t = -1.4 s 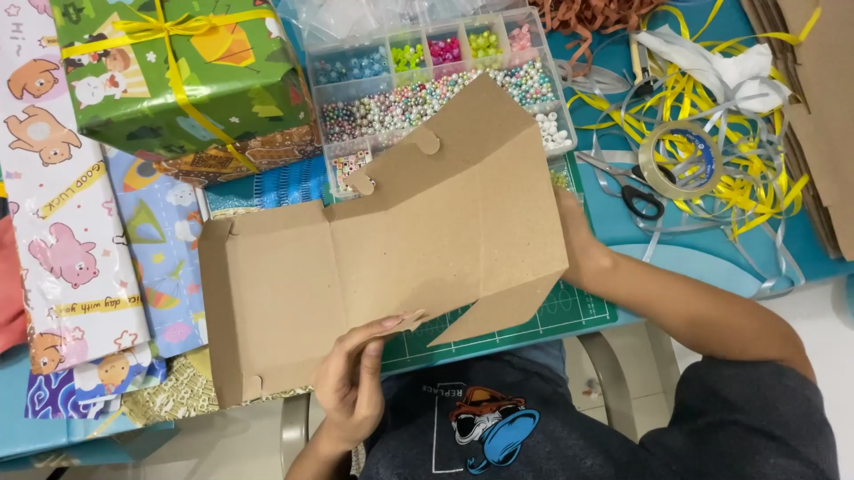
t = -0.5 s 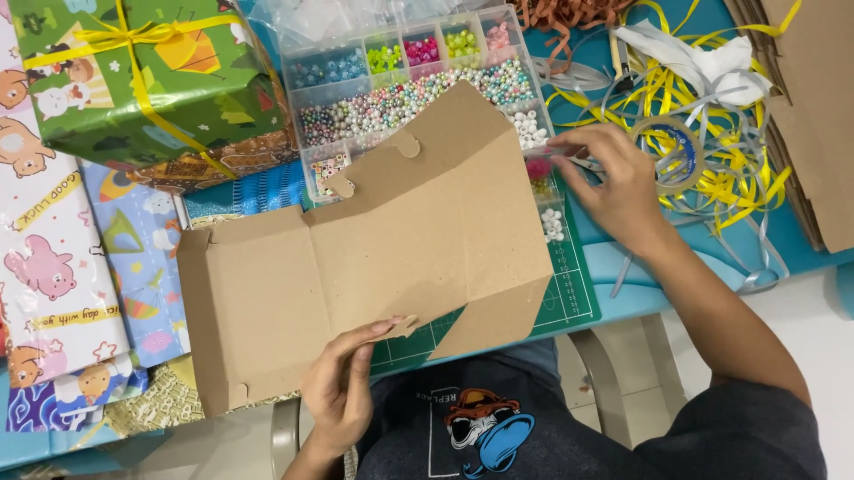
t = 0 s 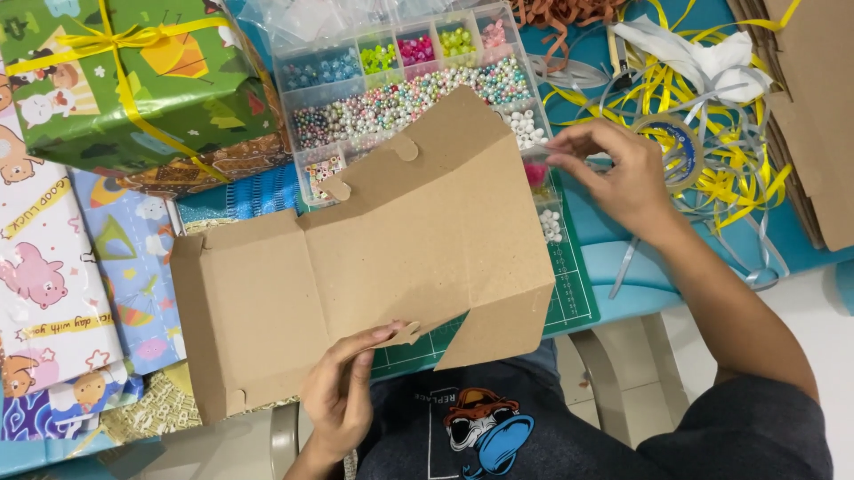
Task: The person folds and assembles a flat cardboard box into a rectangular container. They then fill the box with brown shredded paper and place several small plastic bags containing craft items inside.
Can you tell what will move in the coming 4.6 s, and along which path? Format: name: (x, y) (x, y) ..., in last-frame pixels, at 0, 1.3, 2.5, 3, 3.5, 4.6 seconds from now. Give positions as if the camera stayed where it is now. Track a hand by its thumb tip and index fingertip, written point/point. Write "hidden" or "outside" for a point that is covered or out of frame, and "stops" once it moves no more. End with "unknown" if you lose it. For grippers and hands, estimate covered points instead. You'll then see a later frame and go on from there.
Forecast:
brown cardboard box: (367, 263) (362, 266) (370, 274) (371, 278) (377, 280) (383, 269)
left hand: (363, 353)/(382, 336) (425, 300)/(419, 276) (476, 331)/(461, 302) (473, 323)/(465, 293) (407, 359)/(389, 314) (372, 365)/(376, 356)
right hand: (548, 162)/(552, 145) (516, 292)/(547, 250) (481, 386)/(479, 286) (486, 400)/(482, 294) (476, 377)/(470, 277) (430, 434)/(379, 346)

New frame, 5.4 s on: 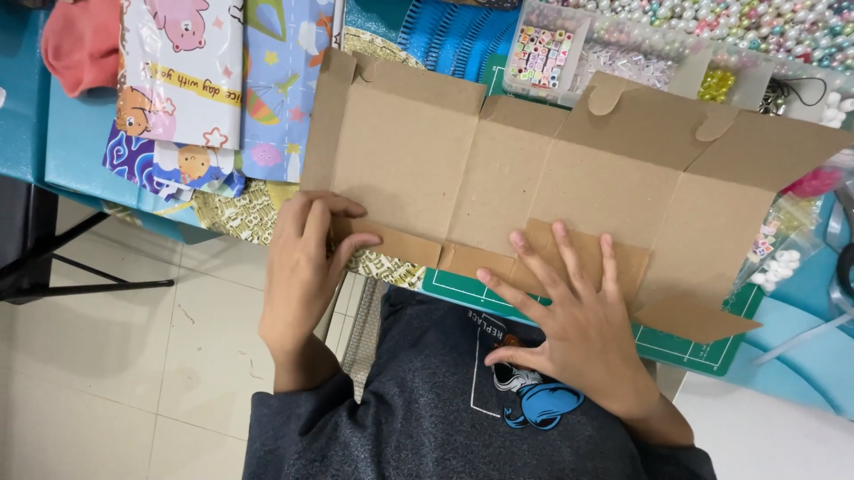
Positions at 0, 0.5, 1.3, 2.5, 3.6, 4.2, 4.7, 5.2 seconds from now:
brown cardboard box: (534, 193) (540, 199) (549, 205) (547, 211) (555, 221) (551, 221) (553, 229) (548, 218)
left hand: (378, 233)/(354, 212) (374, 234)/(324, 176) (426, 182)/(365, 94) (371, 126)/(393, 73) (500, 291)/(471, 150) (520, 275)/(493, 113) (499, 273)/(505, 147) (522, 270)/(532, 185)
right hand: (482, 367)/(478, 270) (482, 366)/(480, 274) (490, 369)/(486, 287) (491, 349)/(485, 287) (482, 375)/(482, 287) (499, 338)/(487, 292) (498, 335)/(492, 293) (501, 337)/(509, 303)

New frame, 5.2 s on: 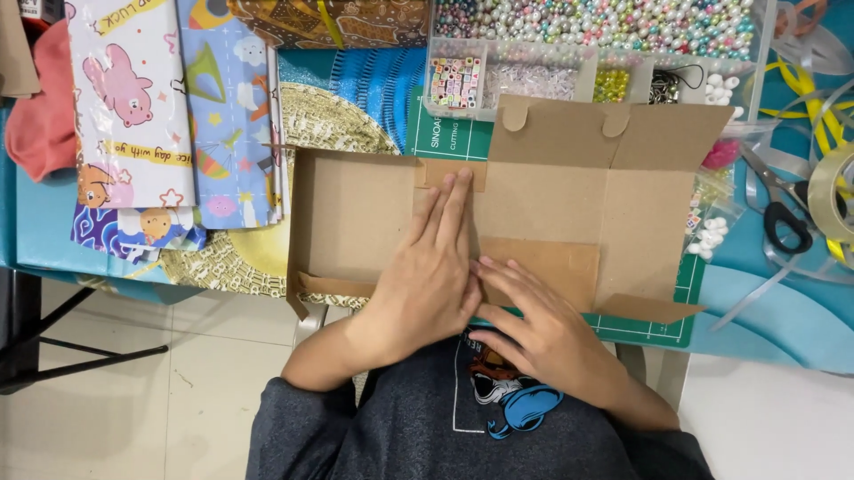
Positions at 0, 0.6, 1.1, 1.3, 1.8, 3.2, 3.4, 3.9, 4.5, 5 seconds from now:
brown cardboard box: (491, 220) (480, 221) (487, 228) (482, 236) (489, 233) (468, 232) (467, 238) (464, 237) (436, 231) (438, 230)
left hand: (478, 273)/(470, 192) (530, 267)/(528, 195) (542, 280)/(563, 221) (542, 283)/(560, 222) (541, 282)/(490, 190) (525, 274)/(566, 235) (526, 277)/(561, 238) (544, 278)/(591, 230) (554, 288)/(569, 253) (522, 279)/(505, 201)
right hand: (468, 339)/(470, 306) (613, 271)/(583, 252) (606, 168)/(632, 91) (605, 185)/(618, 132) (579, 280)/(584, 216) (702, 242)/(685, 220) (620, 238)/(627, 205) (625, 237)/(673, 220) (571, 291)/(610, 201) (517, 249)/(548, 182)

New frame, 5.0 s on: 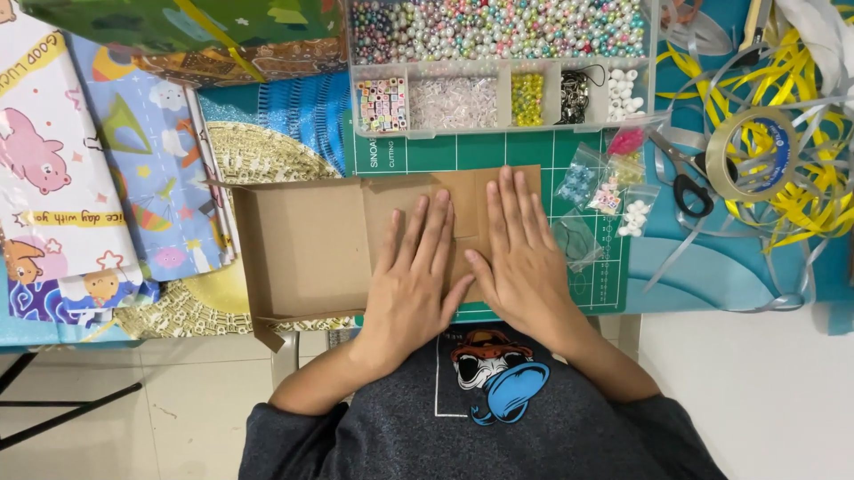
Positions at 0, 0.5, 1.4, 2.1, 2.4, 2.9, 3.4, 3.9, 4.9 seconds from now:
brown cardboard box: (394, 243) (393, 248) (392, 249) (391, 248) (390, 248) (395, 247) (399, 248) (414, 247) (430, 239)
left hand: (477, 277)/(452, 207) (420, 335)/(444, 247) (348, 380)/(297, 245) (324, 314)/(257, 215) (325, 316)/(242, 213) (264, 262)/(243, 215) (276, 253)/(241, 277) (300, 277)/(281, 216) (354, 271)/(336, 204)
right hand: (469, 249)/(488, 184) (438, 265)/(459, 181) (416, 314)/(399, 199) (413, 314)/(397, 200) (412, 312)/(396, 200) (411, 314)/(395, 202) (410, 313)/(395, 202) (409, 312)/(395, 202) (364, 279)/(370, 217)

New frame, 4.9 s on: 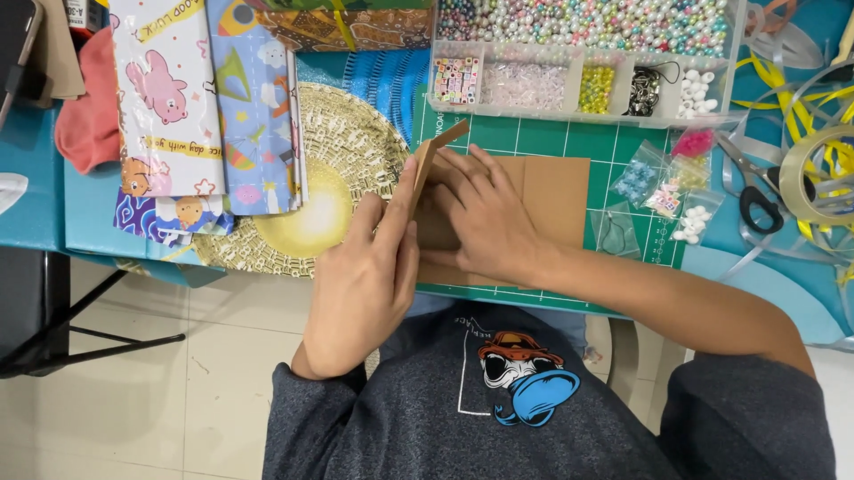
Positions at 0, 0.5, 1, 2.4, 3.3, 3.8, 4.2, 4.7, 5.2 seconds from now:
brown cardboard box: (487, 216) (496, 217) (495, 218) (493, 212) (500, 214) (504, 220) (507, 221) (509, 217) (475, 216)
left hand: (416, 230)/(412, 163) (452, 242)/(454, 154) (511, 247)/(478, 233) (504, 231)/(515, 169) (507, 237)/(491, 164) (510, 242)/(526, 178) (513, 255)/(526, 180) (487, 281)/(473, 194) (258, 334)/(146, 280)
right hand: (416, 250)/(431, 192) (431, 258)/(422, 202) (450, 243)/(451, 226) (514, 238)/(518, 185) (551, 267)/(561, 212) (523, 262)/(563, 188) (495, 243)/(529, 171) (577, 273)/(607, 207) (656, 272)/(676, 219)

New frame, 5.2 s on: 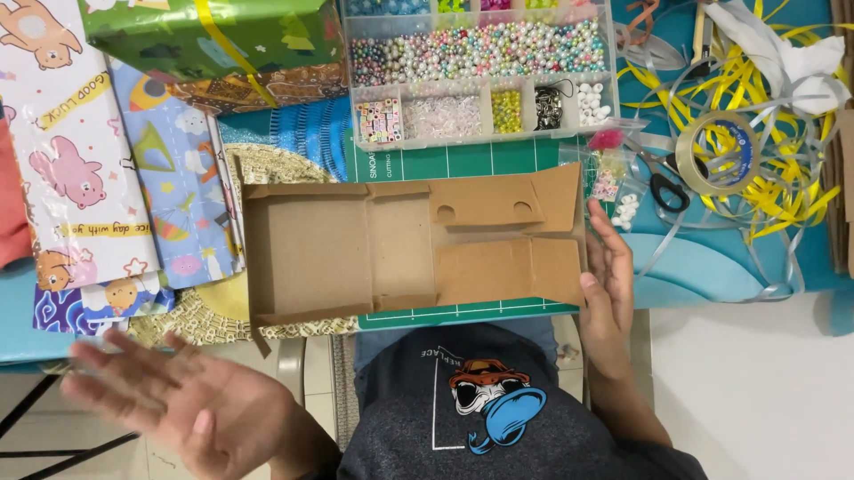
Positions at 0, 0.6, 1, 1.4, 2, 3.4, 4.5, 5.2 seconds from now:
left hand: (207, 418)/(72, 385) (492, 275)/(478, 228) (498, 309)/(512, 296) (515, 299)/(531, 288) (517, 302)/(522, 284) (527, 288)/(552, 286) (533, 293)/(560, 288) (509, 300)/(513, 269)
right hand: (587, 271)/(593, 220) (587, 291)/(610, 255) (576, 278)/(601, 253) (522, 292)/(533, 278) (545, 307)/(551, 306) (544, 307)/(538, 317) (545, 293)/(542, 310) (539, 292)/(548, 279)

